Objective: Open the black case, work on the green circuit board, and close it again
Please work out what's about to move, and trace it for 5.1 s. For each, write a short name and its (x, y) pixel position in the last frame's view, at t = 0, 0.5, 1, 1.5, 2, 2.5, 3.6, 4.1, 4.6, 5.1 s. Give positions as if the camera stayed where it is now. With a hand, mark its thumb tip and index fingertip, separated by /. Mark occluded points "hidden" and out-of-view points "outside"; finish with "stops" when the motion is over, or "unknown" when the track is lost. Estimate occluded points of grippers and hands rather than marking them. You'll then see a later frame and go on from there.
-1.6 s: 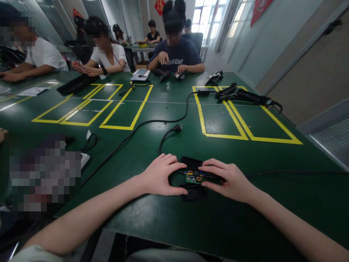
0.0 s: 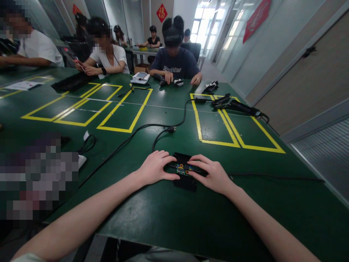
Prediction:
green circuit board with power cord: (184, 170) (185, 169) (185, 178) (184, 179) (185, 176) (187, 175) (186, 177) stops
black case lid: (183, 159) (183, 159) (183, 159) (183, 159) (183, 159) (183, 159) (183, 159) (183, 159) (184, 165) (188, 167)
left hand: (179, 180)/(175, 162) (176, 171)/(175, 159) (172, 174)/(172, 172) (171, 176)/(171, 177) (173, 174)/(175, 173) (175, 173)/(177, 175) (176, 175)/(176, 177) (175, 175)/(175, 167) (176, 185)/(184, 157) (176, 184)/(186, 163)
right hand: (189, 171)/(186, 164) (194, 169)/(190, 160) (201, 176)/(200, 181) (197, 178)/(197, 183) (196, 176)/(196, 181) (197, 173)/(197, 180) (196, 176)/(199, 182) (197, 171)/(199, 175) (195, 170)/(189, 159) (197, 171)/(191, 164)

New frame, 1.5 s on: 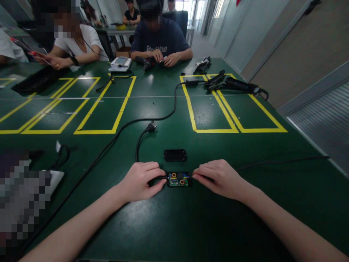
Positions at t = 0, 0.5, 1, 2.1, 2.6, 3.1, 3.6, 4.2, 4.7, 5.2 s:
black case lid: (176, 155) (176, 155) (176, 155) (176, 155) (176, 155) (178, 163) (182, 166) (181, 176) (179, 173) (175, 173)
left hand: (164, 178)/(165, 178) (166, 176)/(169, 173) (169, 174)/(172, 175) (170, 175)/(171, 176) (169, 176)/(168, 166) (172, 185)/(177, 155) (171, 185)/(179, 161) (173, 183)/(176, 179) (175, 180)/(178, 169) (178, 181)/(180, 169)
right hand: (193, 176)/(194, 179) (192, 173)/(193, 177) (193, 170)/(194, 176) (193, 172)/(196, 178) (193, 167)/(195, 171) (191, 165)/(183, 154) (192, 168)/(185, 161) (187, 188)/(184, 182) (184, 180)/(178, 172) (188, 186)/(177, 184)

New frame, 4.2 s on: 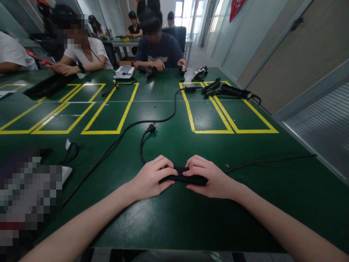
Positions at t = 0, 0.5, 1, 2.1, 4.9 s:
black case lid: (182, 172) (180, 169) (176, 169) (176, 173) (269, 129)
black case base: (182, 179) (180, 174) (177, 177) (176, 178) (264, 137)
left hand: (174, 179)/(177, 175) (176, 176)/(178, 166) (179, 176)/(181, 166) (180, 181)/(173, 174) (168, 171)/(173, 168)
right hand: (187, 184)/(184, 177) (184, 176)/(179, 168) (188, 180)/(178, 179) (182, 181)/(176, 174) (267, 135)/(279, 129)

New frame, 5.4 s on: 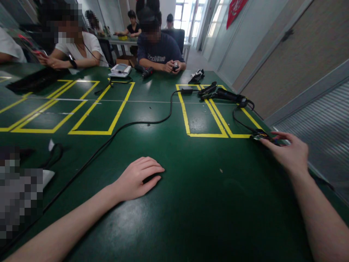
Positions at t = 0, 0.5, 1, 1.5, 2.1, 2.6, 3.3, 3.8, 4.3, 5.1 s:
green circuit board with power cord: (261, 136) (260, 141) (186, 188) (195, 193) (189, 177) (180, 178) (175, 176) (174, 170) stops
black case lid: (263, 132) (260, 136) (174, 176) (177, 175) (171, 167) (179, 164) (175, 162) (173, 158) stops
black case base: (257, 140) (253, 142) (187, 200) (188, 198) (188, 198) (188, 196) (176, 191) (178, 188) stops
left hand: (160, 176)/(166, 173) (161, 177)/(165, 175) (167, 194)/(172, 175) (167, 188)/(172, 180) (163, 180)/(168, 178) (157, 180)/(155, 184) (160, 177)/(144, 182) (157, 171)/(157, 170) (157, 171)/(157, 170) (164, 183)/(163, 158)
right hand: (260, 139)/(267, 137) (250, 140)/(254, 138) (185, 194)/(174, 183) (193, 198)/(184, 185) (192, 190)/(184, 171) (189, 185)/(179, 169) (180, 181)/(171, 168) (183, 181)/(177, 162) (190, 185)/(186, 170) (186, 185)/(181, 158)

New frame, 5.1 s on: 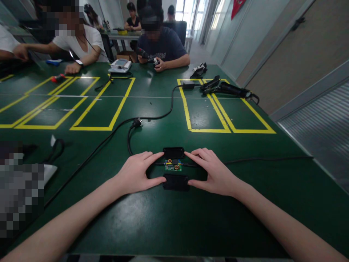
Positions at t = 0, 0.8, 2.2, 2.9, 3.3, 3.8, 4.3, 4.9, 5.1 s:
green circuit board with power cord: (173, 164) (176, 181) (176, 173) (175, 170) (175, 170) (175, 170) hidden hidden hidden
black case lid: (174, 153) (174, 152) (174, 152) (174, 152) (175, 158) (176, 160) (177, 170) stops
black case base: (176, 182) (176, 185) (176, 176) stops
left hand: (165, 178)/(164, 154) (158, 176)/(158, 178) (162, 174)/(162, 178) (168, 173)/(167, 148) (166, 176)/(171, 149) (165, 176)/(173, 152) (167, 176)/(175, 160) (168, 177)/(171, 169) (167, 176)/(172, 166)
right hand: (187, 180)/(182, 154) (196, 178)/(196, 179) (192, 174)/(187, 176) (187, 166)/(180, 150) (187, 165)/(179, 163) (190, 168)/(180, 164) (190, 179)/(191, 180) (182, 177)/(177, 168) (181, 176)/(176, 166)

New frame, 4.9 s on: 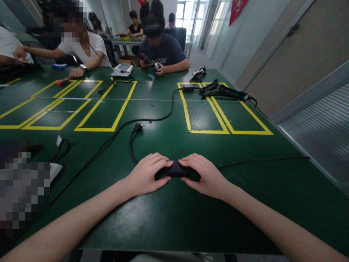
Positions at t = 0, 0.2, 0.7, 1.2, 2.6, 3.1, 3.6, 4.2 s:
black case lid: (177, 168) (176, 168) (177, 171) (177, 174) (267, 119) (250, 131) (249, 132) (252, 130)
black case base: (177, 174) (176, 174) (177, 176) (177, 179) (268, 123) (249, 135) (249, 136) (251, 134)
left hand: (168, 177)/(172, 169) (168, 175)/(173, 166) (172, 174)/(173, 166) (180, 185)/(176, 168) (169, 179)/(177, 170) (169, 183)/(178, 175) stops
right hand: (183, 176)/(177, 167) (181, 175)/(177, 165) (179, 179)/(174, 168) (184, 181)/(174, 170) (257, 119)/(266, 112) (242, 133)/(250, 130) (254, 130)/(255, 131) (246, 135)/(251, 130)

